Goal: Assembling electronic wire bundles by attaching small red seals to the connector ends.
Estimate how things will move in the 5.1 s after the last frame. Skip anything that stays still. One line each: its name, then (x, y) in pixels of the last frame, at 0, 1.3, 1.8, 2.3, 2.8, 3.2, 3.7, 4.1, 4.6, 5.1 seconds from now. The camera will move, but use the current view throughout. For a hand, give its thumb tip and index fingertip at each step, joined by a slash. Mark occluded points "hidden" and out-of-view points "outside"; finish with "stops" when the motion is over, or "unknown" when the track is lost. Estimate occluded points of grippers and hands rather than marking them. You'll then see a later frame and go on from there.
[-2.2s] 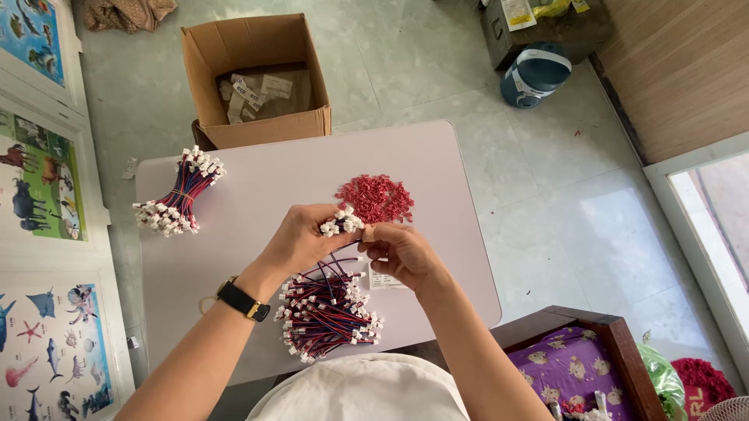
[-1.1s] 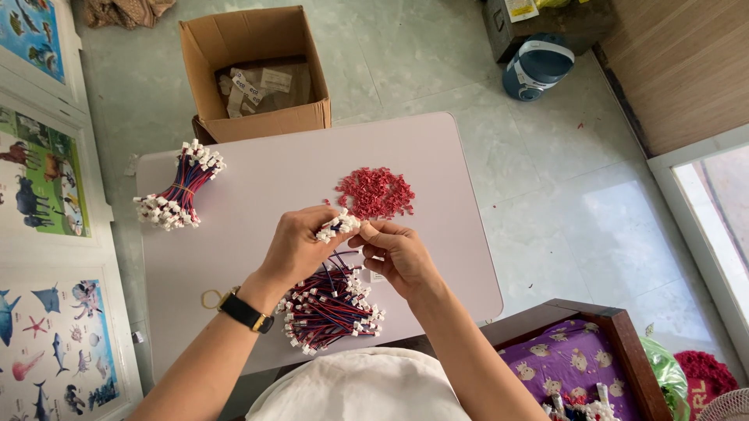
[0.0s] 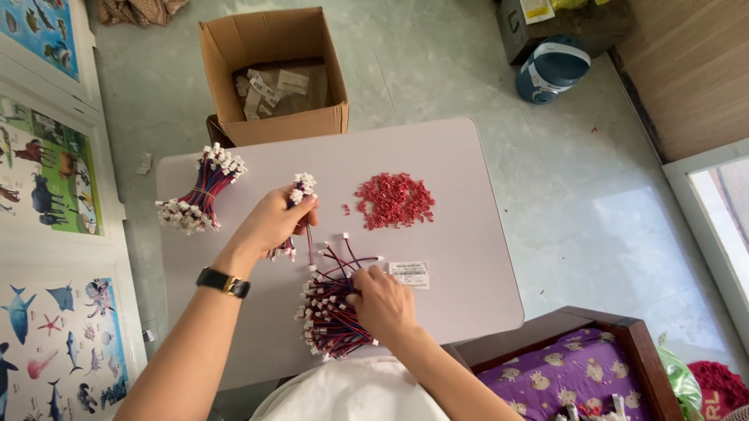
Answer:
untied bunch of red and blue wires: (294, 208) (349, 224) (353, 238) (343, 224) (334, 224) (330, 224) (336, 244) (337, 209) (356, 205) (335, 230)
wire with white connectors: (339, 269) (354, 247) (344, 228) (355, 251) (347, 252) (343, 253) (336, 242) hidden hidden hidden
wire with white connectors: hidden hidden hidden hidden hidden hidden hidden (336, 271) (336, 252) (346, 252)
left hand: (319, 198)/(317, 216) (370, 230)/(358, 241) (360, 247)/(361, 240) (365, 241)/(352, 244) (361, 251)/(347, 246) (350, 250)/(344, 242) (350, 260)/(341, 253) (339, 220)/(336, 215) (350, 213)/(350, 205) (352, 239)/(343, 249)
right hand: (353, 295)/(361, 289) (375, 234)/(370, 234) (381, 240)/(377, 244) (377, 231)/(372, 238) (359, 228)/(356, 235) (357, 238)/(355, 240) (353, 249)/(351, 255) (355, 281)/(358, 280) (359, 266)/(360, 257) (366, 251)/(373, 241)

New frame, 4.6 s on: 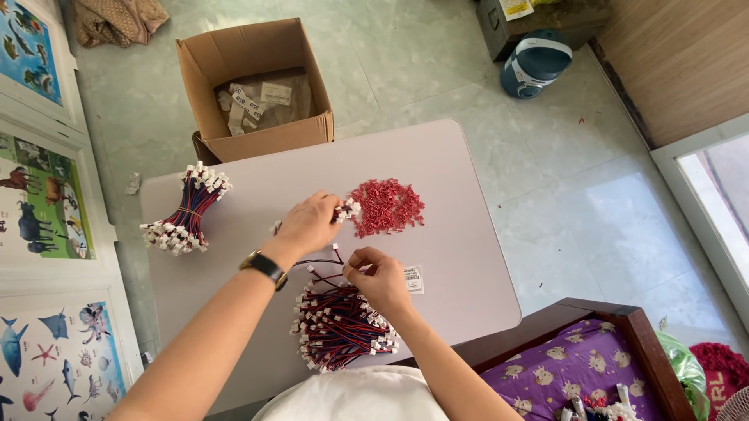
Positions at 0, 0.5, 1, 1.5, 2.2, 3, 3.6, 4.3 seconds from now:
untied bunch of red and blue wires: (342, 213) (319, 241) (319, 254) (317, 255) (322, 233) (334, 209) (321, 236) (328, 250)
wire with white connectors: (324, 262) (333, 262) (336, 266) (335, 274) (338, 267) hidden hidden hidden
left hand: (336, 221)/(336, 213) (337, 249)/(329, 259) (335, 263)/(328, 264) (341, 259)/(333, 272) (350, 252)/(345, 241) (329, 219)/(328, 213) (344, 244)/(329, 247) (341, 256)/(342, 250)
right hand: (348, 274)/(348, 266) (353, 259)/(359, 249) (354, 249)/(351, 252) (350, 247)/(345, 251) (342, 244)/(341, 249) (367, 264)/(362, 257) (350, 236)/(346, 234) (354, 247)/(351, 247)

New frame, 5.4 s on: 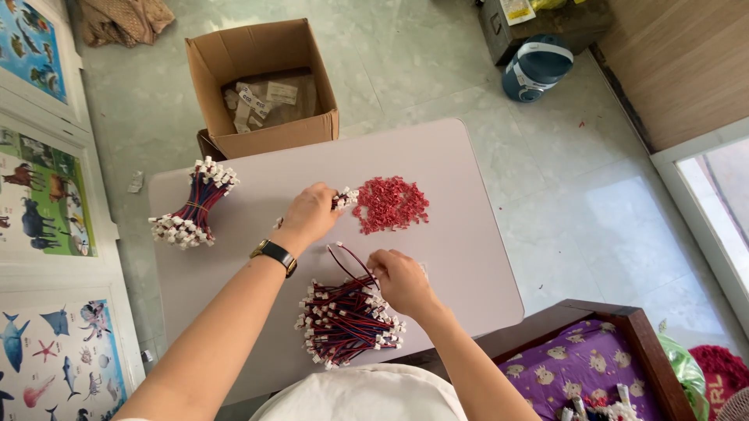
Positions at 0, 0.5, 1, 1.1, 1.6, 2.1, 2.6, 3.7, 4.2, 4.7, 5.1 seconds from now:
untied bunch of red and blue wires: (339, 201) (348, 221) (338, 230) (340, 232) (343, 234) (338, 231) (322, 219) (332, 199) (331, 207) (325, 237) (323, 241)
wire with white connectors: (356, 258) (357, 253) (342, 258) (359, 256) (362, 258) (359, 257) (343, 245) hidden hidden hidden hidden
wire with white connectors: hidden hidden hidden hidden hidden hidden hidden (356, 260) (349, 260) (335, 263) (344, 264)
left hand: (337, 214)/(334, 205) (368, 235)/(359, 222) (366, 244)/(343, 252) (364, 247)/(343, 255) (355, 247)/(350, 240) (362, 245)/(346, 255) (346, 226)/(332, 229) (334, 212)/(330, 210) (327, 215)/(325, 214) (349, 255)/(336, 255) (342, 258)/(333, 259)
right hand: (376, 270)/(372, 270) (368, 230)/(363, 232) (371, 239)/(366, 239) (369, 240)/(365, 238) (367, 235)/(365, 240) (368, 231)/(365, 237) (359, 239)/(356, 232) (377, 256)/(379, 259) (369, 255)/(370, 249) (360, 244)/(358, 243) (353, 246)/(356, 234)

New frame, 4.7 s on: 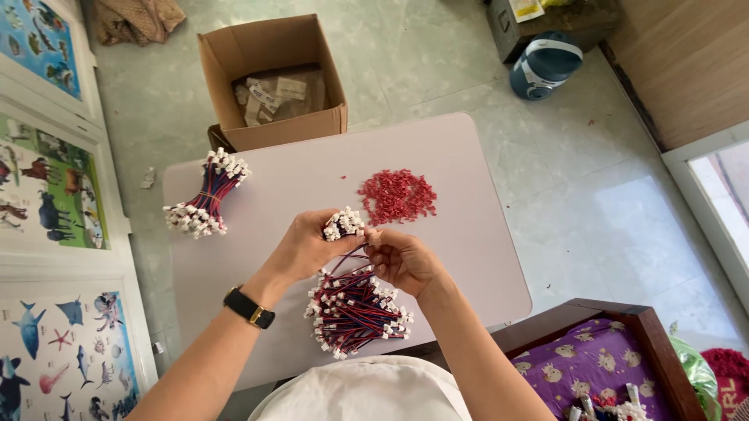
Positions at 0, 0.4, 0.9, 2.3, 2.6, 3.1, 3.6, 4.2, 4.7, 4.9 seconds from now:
untied bunch of red and blue wires: (341, 227) (338, 233) (342, 239) (351, 202) (354, 202) (326, 171) (357, 174) (321, 264) (307, 251) (315, 251)
wire with white connectors: hidden hidden hidden (374, 263) (374, 258) (370, 246) (368, 251) (338, 277) (331, 264) (334, 265)
left hand: (364, 246)/(351, 245) (357, 249)/(348, 249) (352, 245)/(349, 240) (354, 212)/(348, 206) (352, 210)/(344, 211) (333, 186)/(327, 187) (353, 182)/(347, 182) (333, 274)/(334, 262) (333, 269)/(311, 278) (334, 259)/(327, 270)
right hand: (374, 236)/(371, 236) (367, 238)/(370, 227) (368, 233)/(365, 236) (410, 269)/(408, 265) (410, 271)/(410, 268) (397, 257)/(392, 248) (389, 241)/(387, 238) (350, 258)/(346, 262) (350, 254)/(344, 249) (347, 256)/(351, 244)

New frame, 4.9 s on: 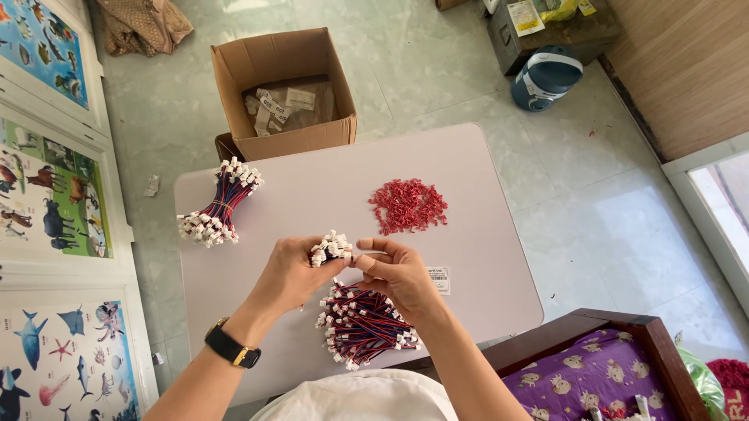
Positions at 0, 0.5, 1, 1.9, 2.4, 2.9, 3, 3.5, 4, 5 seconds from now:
untied bunch of red and blue wires: (329, 250) (329, 248) (328, 241) (259, 251) (263, 268) stops
wire with white connectors: hidden hidden hidden (380, 277) (369, 280) (358, 255) (361, 249) (369, 260) (372, 263) (362, 227)
left hand: (344, 261)/(338, 271) (352, 251)/(344, 266) (343, 262)/(333, 262) (274, 269)/(257, 247) (341, 222)/(343, 224) (368, 231)/(371, 224) (374, 242)/(376, 237) (370, 255)/(376, 250) (377, 261)/(379, 256) (365, 231)/(365, 227)
right hand: (357, 257)/(359, 246) (360, 249)/(355, 252) (354, 256)/(353, 255) (407, 259)/(402, 257) (396, 271)/(397, 269) (382, 242)/(379, 239) (379, 239)/(374, 239) (383, 250)/(390, 233) (384, 252)/(380, 258) (382, 262)/(380, 260)

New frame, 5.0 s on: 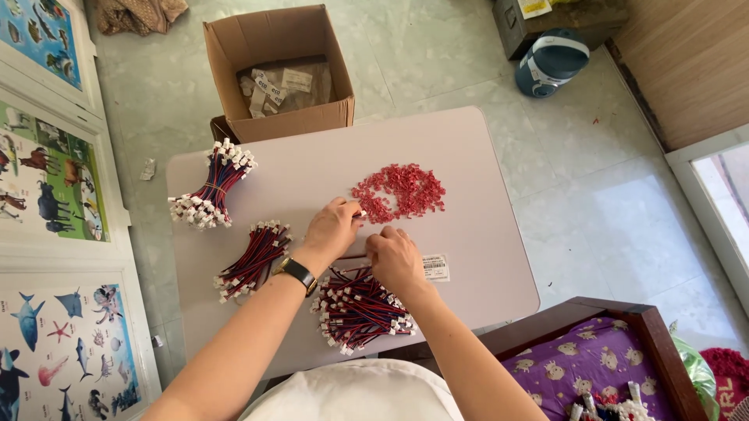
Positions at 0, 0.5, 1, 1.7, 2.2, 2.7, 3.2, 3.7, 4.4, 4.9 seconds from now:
wire with white connectors: (355, 218) (329, 214) (339, 226) (336, 232) (341, 217) (359, 220) (353, 225) (353, 233) stops
wire with white connectors: (351, 257) (354, 234) (349, 234) (359, 235) (361, 228) (359, 220) (351, 227) (350, 236) (341, 235) (339, 230)
wire with white connectors: hidden hidden hidden hidden hidden (373, 268) (366, 247) (382, 245) stops
left hand: (357, 222)/(358, 218) (348, 227)/(354, 220) (359, 238)/(360, 230) (365, 236)/(365, 237) (361, 235)/(370, 224) (362, 227)/(358, 226) (372, 243)/(357, 246) (374, 231)/(374, 241) (365, 238)/(365, 236) (366, 238)/(367, 244)
right hand: (375, 253)/(372, 251) (370, 237)/(363, 231) (365, 231)/(371, 214) (370, 223)/(364, 234) (368, 221)/(365, 226) (410, 268)/(405, 262) (369, 235)/(368, 238) (380, 231)/(377, 231) (373, 236)/(373, 238) (374, 233)/(371, 236)

